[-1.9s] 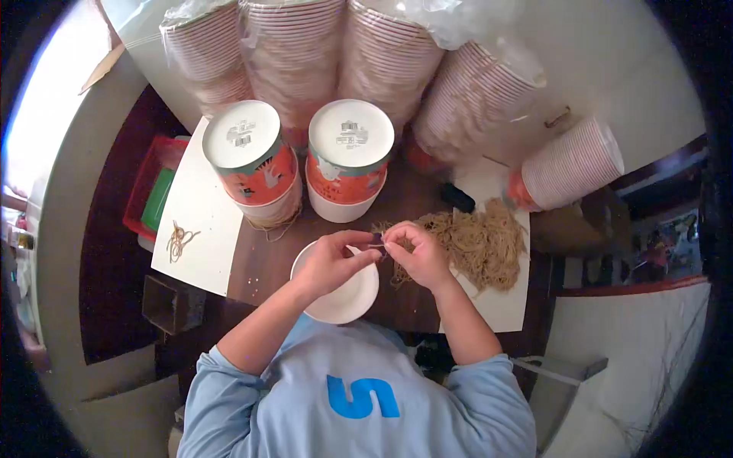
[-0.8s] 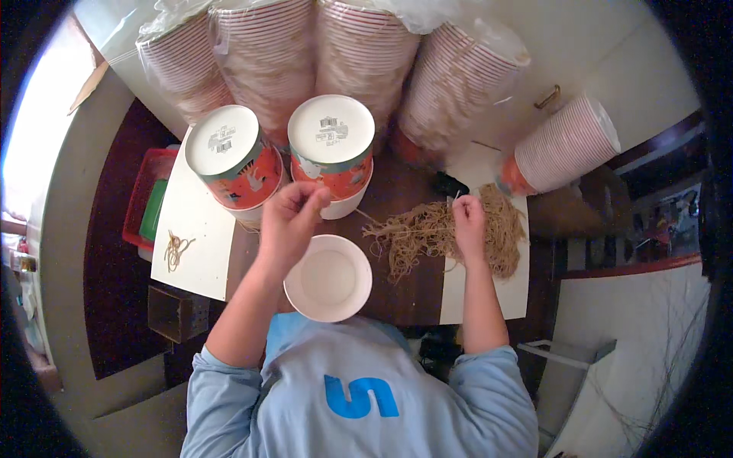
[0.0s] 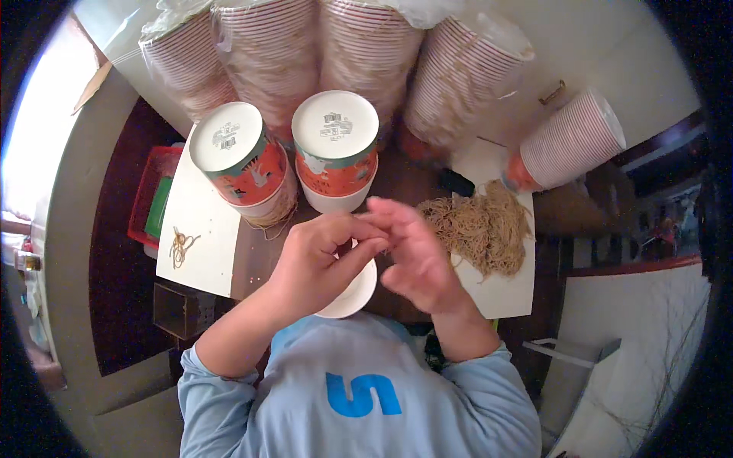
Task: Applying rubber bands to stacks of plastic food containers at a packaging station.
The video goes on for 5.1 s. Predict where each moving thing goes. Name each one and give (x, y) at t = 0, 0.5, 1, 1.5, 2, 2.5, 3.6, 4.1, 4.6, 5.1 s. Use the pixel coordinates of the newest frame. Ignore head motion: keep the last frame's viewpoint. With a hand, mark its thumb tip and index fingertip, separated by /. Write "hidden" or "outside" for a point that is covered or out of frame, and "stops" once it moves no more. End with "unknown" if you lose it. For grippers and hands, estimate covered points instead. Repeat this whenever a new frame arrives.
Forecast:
orange printed paper bucket with white inside: (339, 284) (339, 284) (339, 284) (331, 274) (332, 274) (337, 270) (351, 242) stops
piece of tan twine: (384, 243) (349, 272) (311, 281) (306, 278) (303, 277) (302, 278) (340, 291) stops
left hand: (377, 246)/(378, 237) (342, 269)/(345, 271) (298, 281)/(297, 280) (287, 287)/(289, 279) (288, 289)/(290, 279) (298, 286)/(298, 284) (337, 305)/(336, 303) (335, 308)/(335, 297) (335, 299)/(337, 290) (337, 297)/(341, 298)
right hand: (383, 272)/(377, 204) (355, 275)/(355, 263) (324, 282)/(325, 279) (309, 279)/(311, 277) (305, 280)/(307, 278) (306, 279)/(308, 275) (340, 299)/(342, 297) (341, 299)/(342, 298) (344, 299)/(347, 296) (343, 292)/(337, 291)

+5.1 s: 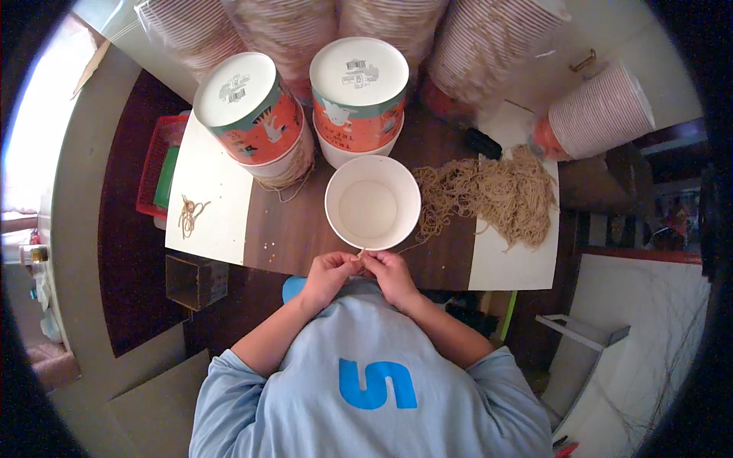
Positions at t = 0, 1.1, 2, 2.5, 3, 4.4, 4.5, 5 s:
orange printed paper bucket with white inside: (372, 203) (372, 205) (371, 204) (353, 205) (346, 204) (339, 218) stops
piece of tan twine: (362, 255) (358, 258) (356, 258) (357, 258) (347, 264) (334, 279) (337, 274) (383, 247)
left hand: (358, 262)/(362, 264) (353, 264)/(350, 255) (350, 269)/(350, 262) (346, 261)/(351, 263) (339, 277)/(342, 280) (300, 225)/(317, 224) (287, 221)/(299, 219) (332, 273)/(325, 263)
right hand: (363, 257)/(357, 256) (365, 256)/(357, 254) (362, 254)/(353, 254) (372, 248)/(376, 241) (368, 261)/(372, 252) (340, 305)/(338, 309) (361, 285)/(358, 297) (392, 235)/(380, 250)

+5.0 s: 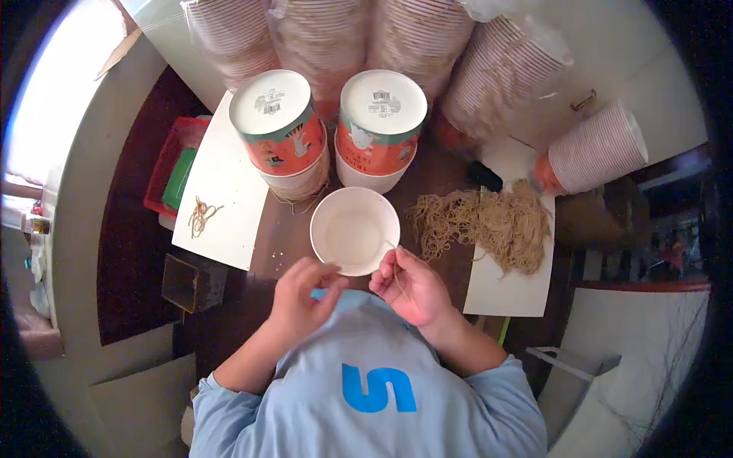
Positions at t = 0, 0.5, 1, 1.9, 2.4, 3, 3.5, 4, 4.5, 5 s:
orange printed paper bucket with white inside: (355, 230) (355, 230) (355, 230) (356, 234) (390, 245) (389, 246) (390, 246) (391, 240) (389, 247) (387, 249)
piece of tan twine: (392, 261) (381, 279) (355, 285) (390, 253) (365, 238) (356, 235) (352, 233) (344, 240) (341, 249) (342, 254)
left hand: (342, 281)/(337, 273) (383, 308)/(378, 298) (358, 305)/(357, 308) (360, 203)/(365, 189) (351, 248)/(346, 235) (337, 237)/(340, 234) (343, 237)/(347, 228) (322, 249)/(325, 251) (343, 255)/(347, 251) (334, 252)/(335, 255)
right hand: (400, 251)/(388, 264) (391, 257)/(374, 272) (373, 305)/(374, 264) (388, 256)/(388, 254) (368, 237)/(368, 233) (359, 232)/(361, 234) (355, 231)/(357, 232) (371, 263)/(376, 250) (347, 251)/(351, 245) (353, 261)/(353, 257)

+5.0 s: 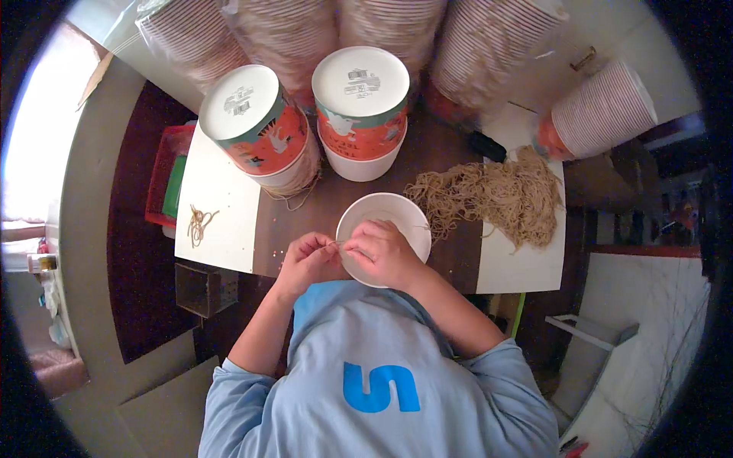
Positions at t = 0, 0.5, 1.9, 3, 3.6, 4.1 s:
orange printed paper bucket with white inside: (384, 239) (384, 239) (366, 211) (364, 213) (360, 212) (355, 218)
piece of tan twine: (340, 247) (339, 248) (350, 262) (349, 262) (349, 258) (346, 268)
left hand: (331, 246)/(334, 248) (333, 251)/(332, 247) (349, 268)/(346, 267) (343, 270)/(342, 267) (338, 263)/(339, 264) (344, 274)/(343, 274)
right hand: (352, 254)/(351, 250) (350, 248)/(355, 247) (359, 266)/(350, 267) (361, 260)/(355, 259) (365, 265)/(368, 258) (347, 271)/(354, 263)

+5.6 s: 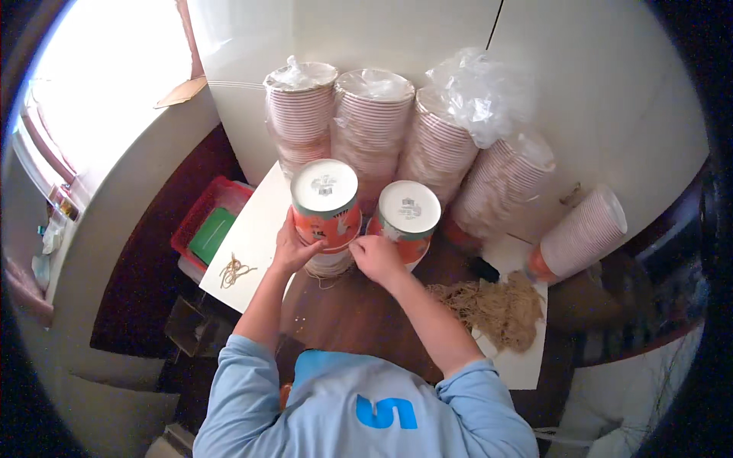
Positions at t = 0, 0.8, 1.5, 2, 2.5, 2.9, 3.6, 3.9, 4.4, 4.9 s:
orange printed paper bucket with white inside: (407, 219) (416, 200) (378, 314) (370, 322) (381, 317) stops
piece of tan twine: hidden hidden hidden (446, 311) (457, 289) (455, 288) (411, 326) (398, 321) (397, 324) (396, 328)
left hand: (325, 244)/(293, 204) (395, 267)/(373, 231) (349, 314)/(352, 299) (336, 329)/(336, 308) (350, 318)/(343, 299) (422, 303)/(427, 283) (406, 331)/(408, 342) (396, 314)/(403, 329) (388, 320)/(392, 331) (389, 324)/(390, 335)
right hand: (356, 244)/(357, 228) (425, 216)/(436, 206) (408, 327)/(401, 324) (445, 309)/(448, 308) (461, 289)/(462, 289) (469, 293)/(469, 293) (408, 339)/(404, 306) (404, 328)/(401, 318) (407, 326)/(408, 322) (407, 330)/(406, 326)

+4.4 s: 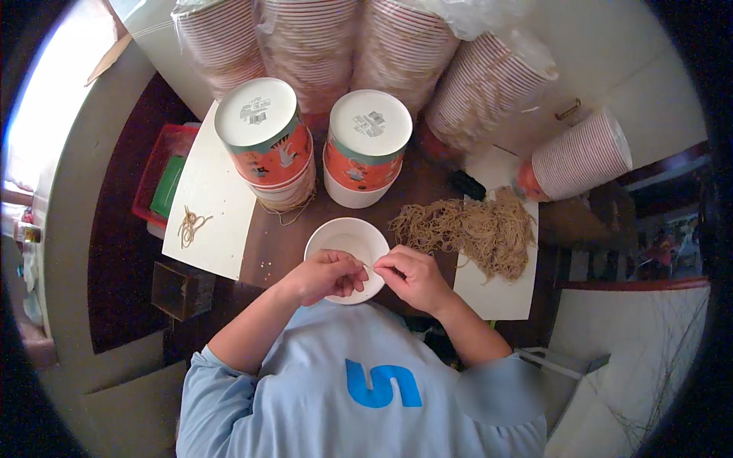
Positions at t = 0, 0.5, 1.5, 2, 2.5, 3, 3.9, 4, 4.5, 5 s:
orange printed paper bucket with white inside: (347, 259) (347, 259) (347, 259) (355, 258) (359, 258) (368, 245) stops
piece of tan twine: (369, 267) (369, 271) (340, 250) (337, 240) (335, 238) (334, 239) (336, 242) (336, 243) (333, 243) (326, 250)
left hand: (357, 262)/(365, 274) (359, 267)/(363, 279) (333, 256)/(332, 252) (320, 249)/(319, 233) (321, 249)/(322, 233) (324, 248)/(326, 238) (323, 246)/(325, 241) (324, 247)/(326, 242) (328, 249)/(331, 241) (316, 250)/(321, 253)
right hand: (380, 269)/(381, 265) (382, 273)/(380, 269) (345, 252)/(347, 251) (336, 235)/(338, 238) (335, 235)/(337, 237) (333, 238)/(335, 239) (340, 242)/(343, 241) (340, 242)/(342, 242) (338, 242)/(339, 241) (351, 283)/(355, 278)

